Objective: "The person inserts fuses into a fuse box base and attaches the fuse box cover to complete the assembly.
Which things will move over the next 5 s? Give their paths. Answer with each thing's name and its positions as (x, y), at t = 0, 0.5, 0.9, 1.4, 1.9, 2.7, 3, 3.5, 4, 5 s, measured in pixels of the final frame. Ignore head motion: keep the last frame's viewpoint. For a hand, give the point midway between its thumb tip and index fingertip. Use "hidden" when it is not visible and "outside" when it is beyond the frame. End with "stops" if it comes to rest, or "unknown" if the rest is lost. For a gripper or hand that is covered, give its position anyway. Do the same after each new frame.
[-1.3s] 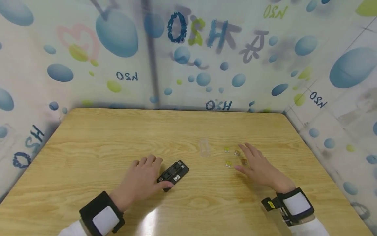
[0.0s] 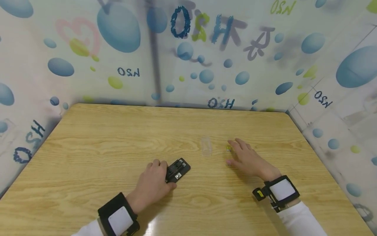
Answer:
small yellow blade fuse: hidden hidden hidden (229, 162) (229, 161) (228, 155) (228, 152) (226, 146) (218, 141) (195, 134)
right hand: (225, 150) (224, 153) (224, 158) (226, 162) (228, 161) (225, 155) (227, 152) (223, 147) (215, 139) (193, 132)

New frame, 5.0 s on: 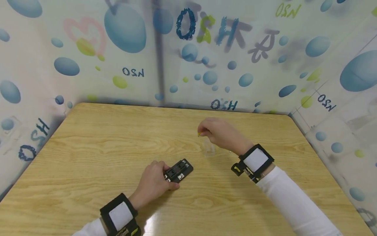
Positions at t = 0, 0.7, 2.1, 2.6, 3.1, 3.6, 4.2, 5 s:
small yellow blade fuse: (199, 135) (184, 141) hidden hidden hidden hidden hidden hidden
right hand: (196, 133) (182, 140) (171, 168) (169, 172) stops

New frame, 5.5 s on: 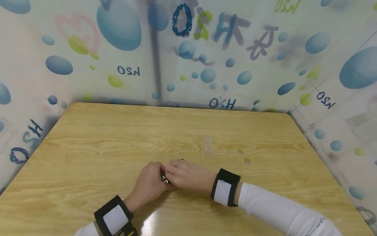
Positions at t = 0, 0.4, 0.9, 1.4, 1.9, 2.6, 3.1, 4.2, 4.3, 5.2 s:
right hand: (164, 175) (167, 174) (167, 173) (169, 171) (174, 158) (200, 143) (212, 136) (223, 140) (223, 142) (225, 149)

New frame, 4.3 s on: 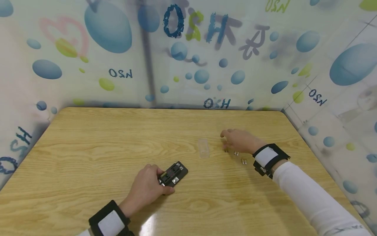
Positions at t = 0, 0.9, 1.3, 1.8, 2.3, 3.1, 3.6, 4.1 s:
small yellow blade fuse: (226, 150) (224, 150) (225, 148) (224, 147) (224, 144) (222, 140) (218, 139) (208, 138)
right hand: (219, 142) (221, 149) (221, 150) (220, 149) (221, 146) (218, 140) (215, 138) (205, 138)

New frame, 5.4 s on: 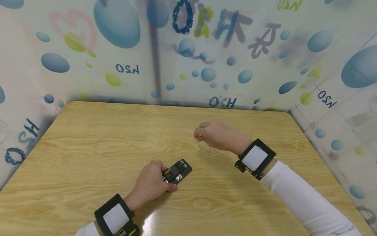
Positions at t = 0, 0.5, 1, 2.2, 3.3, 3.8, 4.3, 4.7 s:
small yellow blade fuse: (197, 139) (192, 138) (182, 147) hidden hidden hidden hidden hidden
right hand: (195, 140) (190, 138) (183, 147) (176, 165) (178, 164) (176, 165) stops

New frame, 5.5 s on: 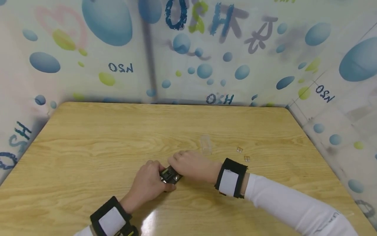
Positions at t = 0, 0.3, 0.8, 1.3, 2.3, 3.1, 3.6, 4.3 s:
right hand: (173, 167) (177, 155) (186, 142) (197, 143) (222, 144) (235, 150) (236, 150) (235, 146)

